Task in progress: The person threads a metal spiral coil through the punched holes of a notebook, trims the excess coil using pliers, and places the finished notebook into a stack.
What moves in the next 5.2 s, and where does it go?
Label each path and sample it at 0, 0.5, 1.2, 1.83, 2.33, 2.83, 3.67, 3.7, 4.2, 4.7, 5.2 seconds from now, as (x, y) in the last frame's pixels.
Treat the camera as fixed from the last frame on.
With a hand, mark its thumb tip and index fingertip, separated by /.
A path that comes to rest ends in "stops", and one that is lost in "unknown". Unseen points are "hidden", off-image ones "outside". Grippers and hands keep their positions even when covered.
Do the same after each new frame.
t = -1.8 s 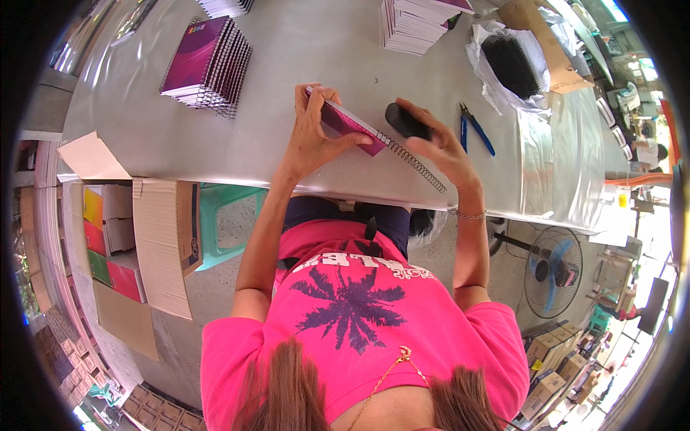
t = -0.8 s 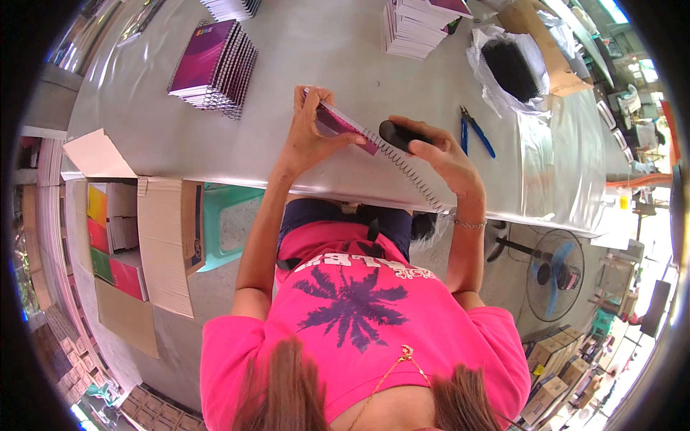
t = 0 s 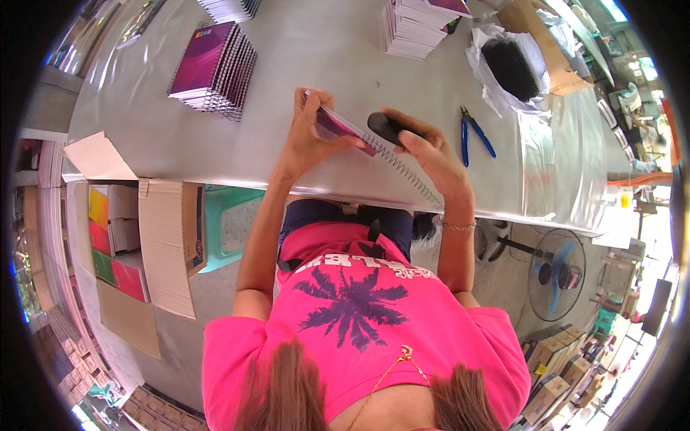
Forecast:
black spiral coil: (401, 167) (417, 151) (416, 141) (415, 145) (419, 142) (415, 163) (415, 167) (416, 168) (401, 173) (410, 162) (404, 168)
black rounded rubber pad: (390, 128) (419, 123) (417, 113) (417, 113) (417, 113) (418, 121) (394, 129) (396, 133) (392, 135) (421, 117) (390, 133)
left hand: (363, 146)/(332, 105) (371, 138)/(333, 105) (366, 137)/(335, 112) (366, 137)/(337, 111) (365, 137)/(339, 111) (371, 143)/(340, 106) (371, 144)/(339, 108) (371, 144)/(339, 109) (368, 148)/(339, 112) (371, 148)/(336, 96) (367, 148)/(329, 86)
right hand: (386, 142)/(382, 117) (416, 119)/(427, 98) (375, 138)/(383, 125) (379, 137)/(385, 127) (380, 137)/(386, 128) (417, 140)/(422, 109) (399, 144)/(390, 132) (400, 147)/(390, 134) (391, 155)/(388, 136) (405, 134)/(422, 111) (401, 149)/(394, 140)

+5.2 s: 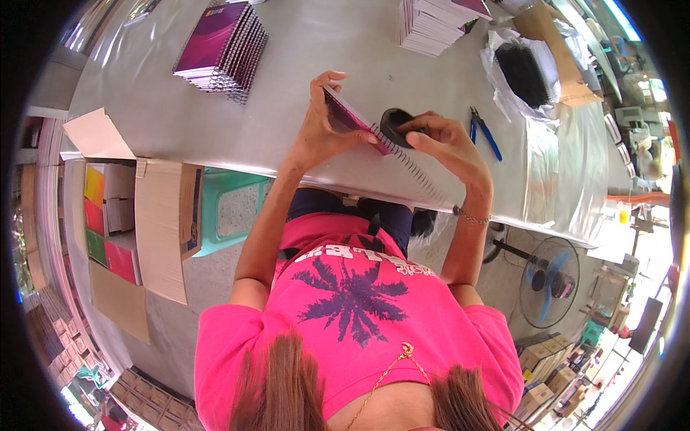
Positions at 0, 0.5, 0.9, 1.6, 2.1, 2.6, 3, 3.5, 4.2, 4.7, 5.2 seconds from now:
purple notebook: (354, 123) (365, 127) (361, 125) (358, 127) (359, 125) (353, 116) (369, 119) (367, 125) (377, 129) stops
black spiral coil: (410, 164) (413, 154) (405, 159) (404, 153) (403, 145) (410, 116) (402, 115) (425, 132) stops
black rounded rubber pad: (398, 127) (412, 120) (395, 117) (383, 105) (393, 102) (387, 133) (434, 96) (446, 89) stops
blue-handled pliers: (480, 129) (480, 129) (480, 129) (480, 129) (480, 129) (480, 129) (480, 129) (474, 137) (405, 170) (387, 157) (391, 154)
left hand: (374, 141)/(339, 75) (381, 145)/(349, 80) (375, 145)/(343, 96) (375, 144)/(340, 95) (369, 134)/(340, 94) (345, 113)/(338, 98) (351, 111)/(341, 96) (371, 131)/(357, 106) (376, 130)/(378, 114) (373, 126)/(380, 110) (368, 126)/(376, 112)
right hand: (409, 144)/(401, 135) (418, 129)/(408, 128) (388, 129)/(399, 128) (385, 121)/(387, 118) (389, 120)/(398, 106) (391, 166)/(398, 151) (419, 137)/(430, 113) (462, 148)/(486, 130) (424, 180)/(385, 175) (411, 148)/(366, 167) (418, 136)/(369, 162)

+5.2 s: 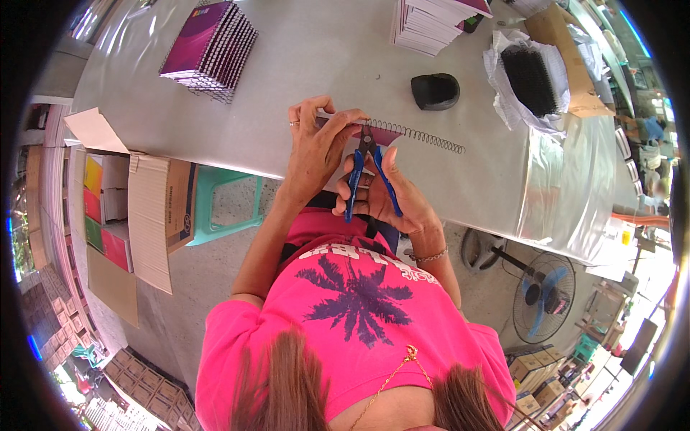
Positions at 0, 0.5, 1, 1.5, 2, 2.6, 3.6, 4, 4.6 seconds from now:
purple notebook: (362, 131) (362, 124) (361, 123) (359, 122) (360, 119) (350, 88) (348, 103) (342, 102) (349, 105)
black spiral coil: (415, 134) (415, 117) (417, 117) (417, 117) (415, 111) (403, 76) (405, 133) (394, 141) (389, 126)
black rounded rubber pad: (436, 92) (436, 92) (436, 92) (436, 92) (436, 92) (436, 92) (397, 99) (383, 105) (387, 87)
blue-handled pliers: (369, 162) (373, 155) (373, 153) (369, 154) (369, 146) (372, 106) (475, 135) stops
left hand: (351, 129)/(359, 115) (348, 125)/(346, 109) (348, 122)/(348, 108) (350, 122)/(349, 108) (353, 121)/(350, 102) (337, 83)/(338, 69) (361, 114)/(345, 86) (356, 115)/(341, 87) (356, 113)/(339, 76)
right hand: (400, 143)/(348, 168) (399, 131)/(362, 157) (399, 128)/(368, 155) (396, 127)/(366, 155) (394, 119)/(362, 148) (396, 82)/(362, 105) (417, 107)/(397, 91) (382, 115)/(375, 102) (378, 101)/(385, 89)

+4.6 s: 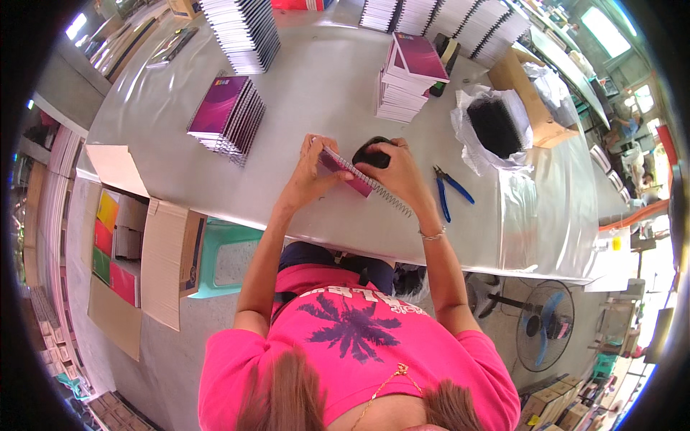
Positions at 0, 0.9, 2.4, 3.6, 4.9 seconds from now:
purple notebook: (343, 170) (347, 167) (338, 168) (367, 174) (362, 170)
black spiral coil: (376, 186) (365, 174) (388, 161) (375, 167) (365, 161)
black rounded rubber pad: (373, 153) (361, 146) (378, 145) stops
blue-handled pliers: (446, 186) (446, 186) (446, 186) (446, 189) (345, 192)
left hand: (349, 177)/(335, 146) (347, 173)/(335, 133) (330, 171)/(329, 168) (337, 176)/(339, 165) (340, 172)/(346, 158)
right hand: (366, 165)/(372, 155) (351, 158)/(356, 143) (336, 168)/(335, 160) (426, 199)/(457, 183) (342, 210)/(368, 183)

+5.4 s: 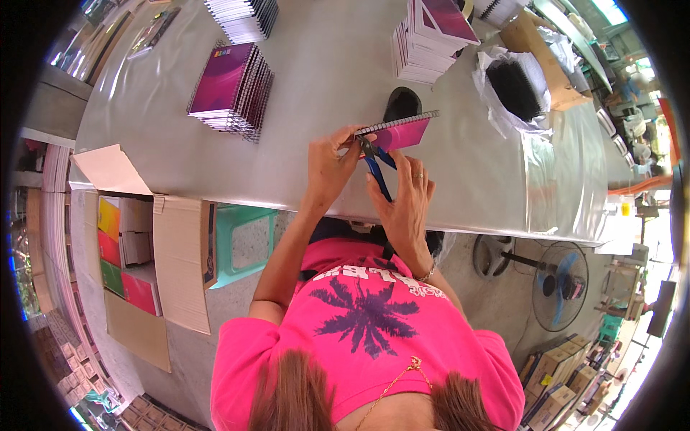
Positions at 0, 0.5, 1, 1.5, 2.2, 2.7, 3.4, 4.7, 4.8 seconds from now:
purple notebook: (397, 134) (392, 139) (202, 68) (219, 75) (224, 67) stops
black spiral coil: (397, 122) (390, 124) (169, 62) (191, 70) (200, 59) (200, 59) hidden hidden hidden
blue-handled pliers: (375, 162) (372, 173) (475, 156) stops
purple notebook: (447, 20) (447, 20) (447, 20) (447, 20) (447, 20) (447, 20) (447, 20) (349, 145) (349, 143)
left hand: (360, 139)/(369, 125) (360, 142)/(365, 125) (186, 79)/(179, 81) (191, 94)/(186, 98) (211, 76)/(185, 76) (261, 83)/(219, 44) (304, 72)/(282, 22) (372, 153)/(371, 137) (392, 156)/(372, 137)
right hand: (371, 179)/(394, 150) (387, 172)/(373, 180) (466, 162)/(487, 154) (466, 162)/(486, 154) (466, 163)/(487, 155) (464, 164)/(486, 155) (490, 45)/(477, 56) (495, 93)/(502, 85) (490, 91)/(497, 85)

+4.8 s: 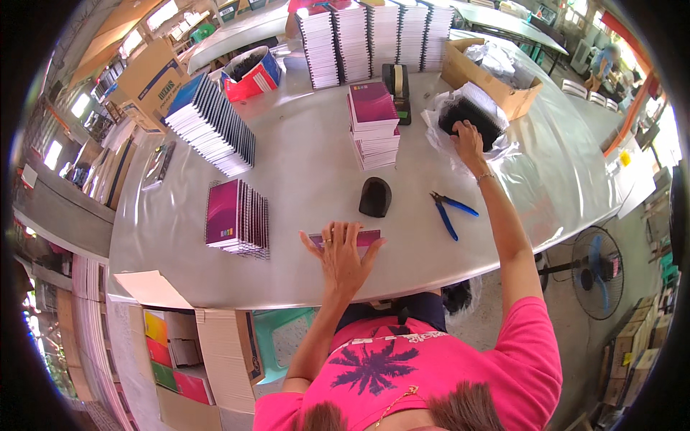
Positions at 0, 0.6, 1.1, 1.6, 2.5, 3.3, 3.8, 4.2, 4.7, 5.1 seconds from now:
black spiral coil: hidden (449, 158) (410, 224) (407, 228) (406, 228) (410, 228) (407, 232) stops
left hand: (377, 241)/(357, 231) (384, 233)/(362, 232) (382, 234)/(365, 232) (380, 234)/(365, 230) (380, 235)/(367, 228) (371, 237)/(366, 223) (370, 238)/(366, 223) (370, 238)/(366, 223) (371, 237)/(367, 224) (362, 237)/(337, 219)
right hand: (452, 138)/(455, 129) (444, 152)/(439, 146) (395, 230)/(389, 221) (392, 233)/(385, 223) (387, 233)/(383, 225) (384, 231)/(384, 226) (381, 233)/(382, 220) (380, 234)/(377, 220) stops

